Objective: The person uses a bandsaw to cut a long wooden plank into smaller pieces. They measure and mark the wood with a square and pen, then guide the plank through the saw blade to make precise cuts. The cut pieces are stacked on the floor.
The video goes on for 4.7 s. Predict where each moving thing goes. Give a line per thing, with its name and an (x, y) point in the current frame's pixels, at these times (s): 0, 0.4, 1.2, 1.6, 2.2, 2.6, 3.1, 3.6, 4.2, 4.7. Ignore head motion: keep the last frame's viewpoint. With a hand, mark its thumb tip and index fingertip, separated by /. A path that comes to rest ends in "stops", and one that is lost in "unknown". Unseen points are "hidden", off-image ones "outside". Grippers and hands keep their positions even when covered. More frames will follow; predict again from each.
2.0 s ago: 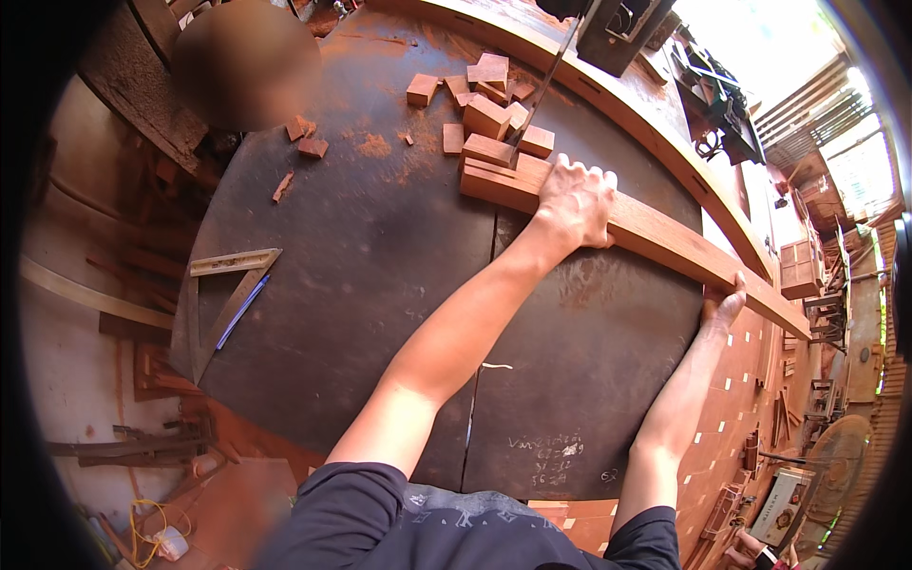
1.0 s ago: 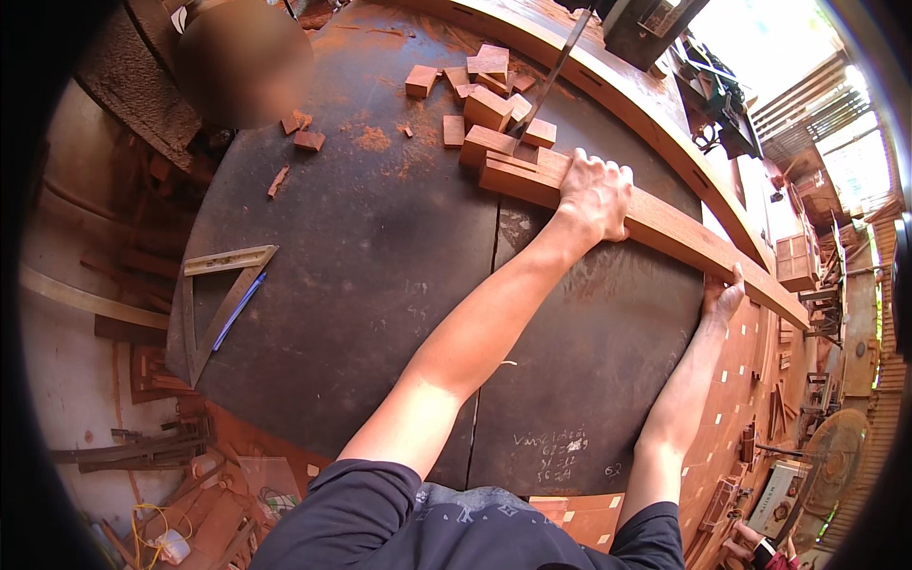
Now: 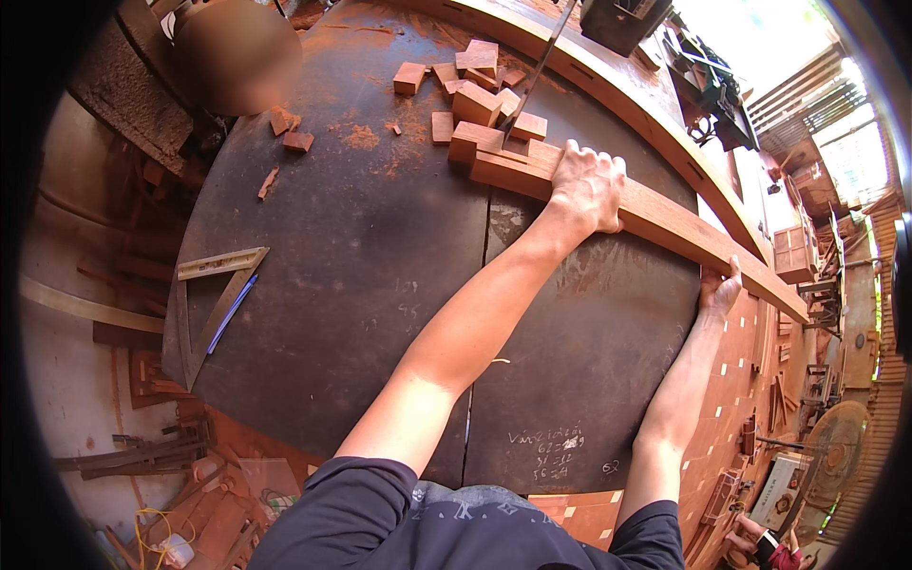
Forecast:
long curved wooden plank: (661, 219) (660, 220) (658, 218) (659, 218) (665, 227) (663, 232) (654, 270) (654, 293) (681, 296) (689, 298)
left hand: (616, 225)/(607, 174) (616, 224)/(606, 175) (615, 223)/(605, 174) (615, 222)/(606, 173) (610, 231)/(600, 176) (600, 239)/(588, 186) (565, 291)/(585, 238) (624, 310)/(580, 296) (601, 287)/(548, 275) (562, 321)/(545, 274)
right hand: (734, 256)/(729, 247) (734, 256)/(729, 247) (733, 256)/(727, 247) (733, 257)/(727, 247) (730, 255)/(723, 242) (726, 251)/(716, 240) (728, 259)/(714, 265) (719, 268)/(706, 272) (714, 276)/(695, 272) (700, 279)/(691, 269)

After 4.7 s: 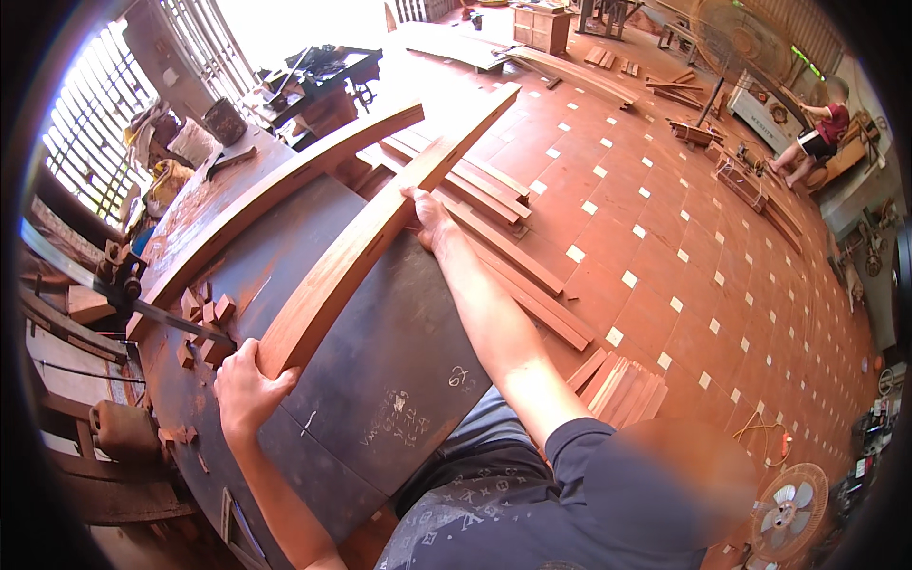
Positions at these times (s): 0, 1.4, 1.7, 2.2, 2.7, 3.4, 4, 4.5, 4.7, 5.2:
long curved wooden plank: (379, 224) (374, 244) (393, 250) (415, 226) (462, 162) (524, 103) (509, 94) (479, 136) (468, 139) (456, 132)
left hand: (292, 370)/(259, 368) (282, 364)/(245, 357) (304, 385)/(269, 383) (331, 418)/(295, 410) (484, 354)/(441, 347) (597, 125)/(606, 147) (609, 129)/(609, 157) (567, 182)/(576, 192) (536, 194)/(541, 201) (568, 238)/(571, 247)
right hand: (399, 189)/(402, 188) (407, 196)/(399, 209) (402, 208)/(404, 236) (403, 226)/(396, 244) (458, 214)/(457, 231) (521, 148)/(523, 157) (515, 136)/(517, 147) (500, 163)/(504, 173) (537, 173)/(543, 181) (608, 178)/(614, 183)

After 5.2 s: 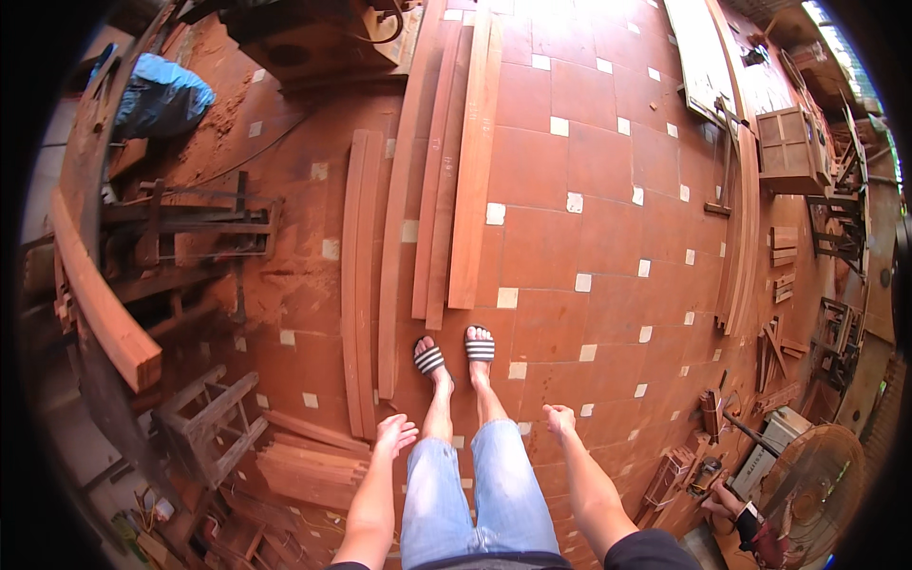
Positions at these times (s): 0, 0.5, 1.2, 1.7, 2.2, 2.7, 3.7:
long curved wooden plank: (91, 292) (91, 292) (91, 292) (91, 292) (91, 292) (76, 298) (99, 354)
left hand: (403, 414)/(404, 413) (359, 465)/(363, 461) (344, 470)/(347, 463) (296, 437)/(309, 425) (157, 324)/(189, 311) (172, 329)/(195, 312) (220, 436)/(231, 406)
right hand: (543, 406)/(548, 408) (542, 398)/(541, 398) (489, 322)/(516, 263) (539, 336)/(546, 321) (578, 395)/(577, 396) (551, 369)/(551, 370) (560, 376)/(558, 378)

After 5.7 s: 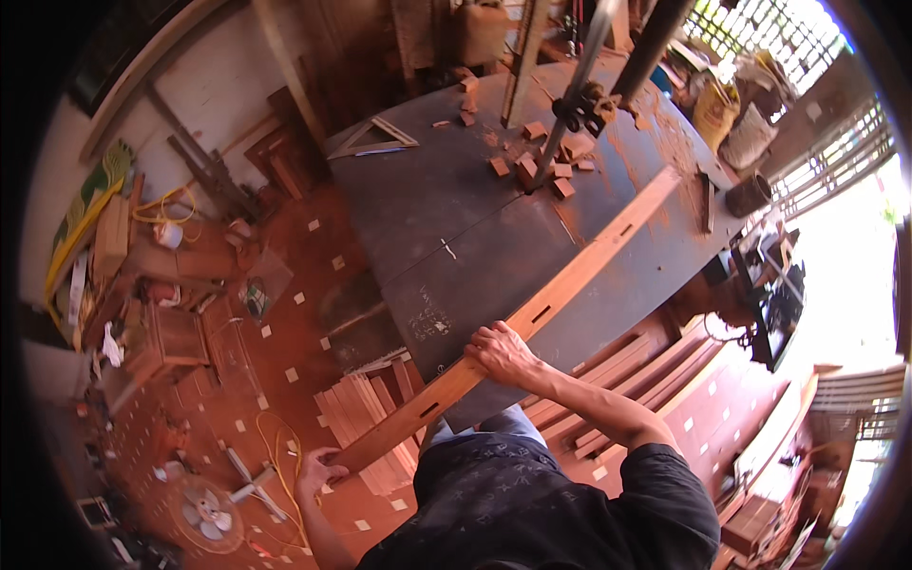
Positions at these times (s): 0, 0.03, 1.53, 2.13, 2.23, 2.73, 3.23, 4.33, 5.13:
long curved wooden plank: (524, 322) (527, 319) (508, 312) (466, 262) (464, 258) (503, 264) (571, 259) stops
left hand: (350, 464)/(343, 449) (339, 458)/(332, 442) (412, 182)/(407, 182) (420, 194)/(419, 190) (418, 192)/(416, 189) (444, 194)/(441, 192) (500, 183)/(504, 183) (507, 185)/(510, 179) (508, 184)/(511, 178)
right hand: (482, 355)/(476, 350) (479, 356)/(473, 351) (513, 347)/(544, 343) (566, 353)/(595, 359) (581, 376)/(609, 413) (617, 413)/(614, 407) (662, 394)/(664, 382) (661, 393)/(666, 388) (660, 393)/(666, 390)

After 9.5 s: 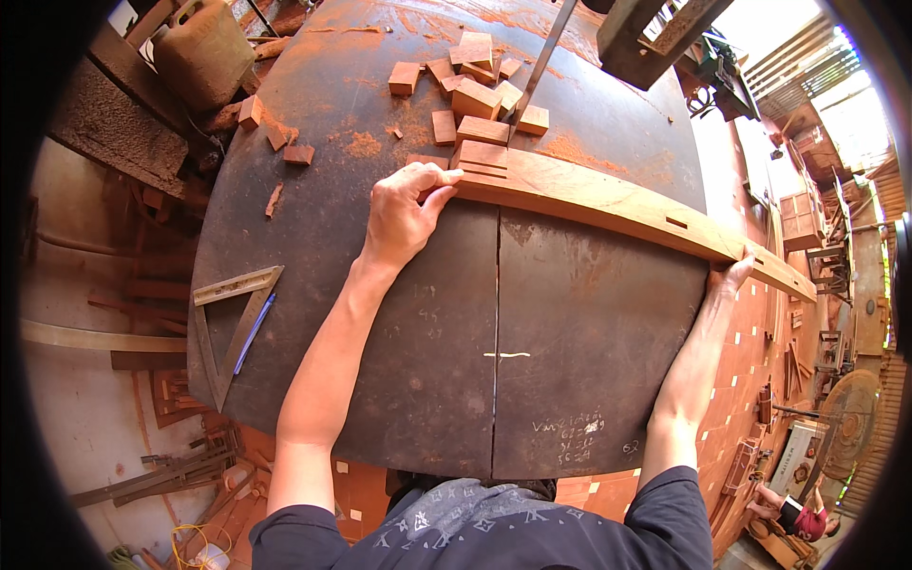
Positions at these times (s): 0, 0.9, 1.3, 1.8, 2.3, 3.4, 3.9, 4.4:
left hand: (451, 185)/(446, 181) (452, 185)/(448, 176) (452, 183)/(446, 179) (451, 180)/(447, 173) (449, 178)/(445, 174) (454, 174)/(454, 161) stops

